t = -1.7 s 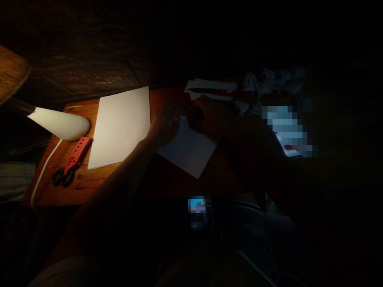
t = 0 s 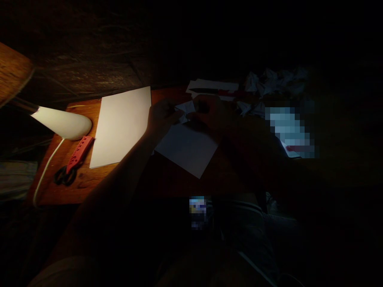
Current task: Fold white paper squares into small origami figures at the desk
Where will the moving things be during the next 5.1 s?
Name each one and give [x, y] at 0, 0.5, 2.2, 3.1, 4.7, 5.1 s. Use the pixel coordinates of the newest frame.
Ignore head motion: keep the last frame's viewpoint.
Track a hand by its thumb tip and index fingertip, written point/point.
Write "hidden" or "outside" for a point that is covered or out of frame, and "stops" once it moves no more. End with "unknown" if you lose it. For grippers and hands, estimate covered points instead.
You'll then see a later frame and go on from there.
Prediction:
left hand: [184, 109]/[178, 108] [188, 110]/[178, 115] [186, 114]/[178, 118] [187, 116]/[179, 119] [188, 113]/[179, 114] [185, 116]/[177, 118]
right hand: [183, 117]/[189, 111] [181, 119]/[187, 116] [179, 116]/[195, 118] [179, 121]/[196, 121] unknown

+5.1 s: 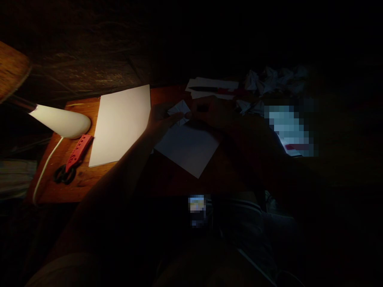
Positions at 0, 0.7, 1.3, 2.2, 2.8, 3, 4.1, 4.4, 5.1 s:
small folded white origami paper: [181, 111] [183, 106] [183, 107] [183, 107] [184, 111] [185, 109] [180, 120] [179, 122] hidden
left hand: [184, 114]/[176, 117] [180, 104]/[171, 114] [180, 104]/[170, 115] [172, 98]/[167, 114] [173, 98]/[172, 112] [184, 111]/[178, 107] [186, 121]/[187, 118] [185, 125]/[187, 123] [186, 126]/[189, 127]
right hand: [180, 116]/[196, 117] [182, 108]/[199, 112] [182, 110]/[199, 113] [182, 109]/[199, 113] [181, 113]/[190, 117] [184, 113]/[190, 112] [191, 119]/[193, 119] [193, 121]/[194, 120] [194, 123]/[192, 123]

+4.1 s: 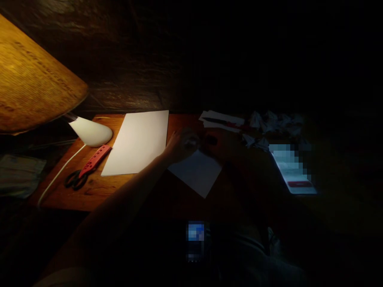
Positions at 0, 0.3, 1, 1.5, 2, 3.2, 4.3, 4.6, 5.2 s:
left hand: [197, 145]/[198, 142] [196, 148]/[198, 147] [196, 148]/[198, 149] [196, 148]/[197, 149] [197, 148]/[198, 149] [193, 149]/[193, 152] [189, 149]/[189, 152] stops
right hand: [202, 144]/[204, 144] [203, 145]/[204, 145] [204, 147]/[203, 147] [205, 148]/[202, 150] [204, 147]/[202, 149] [209, 149]/[207, 154] [205, 145]/[207, 148] [206, 146]/[207, 149] [207, 147]/[207, 149]

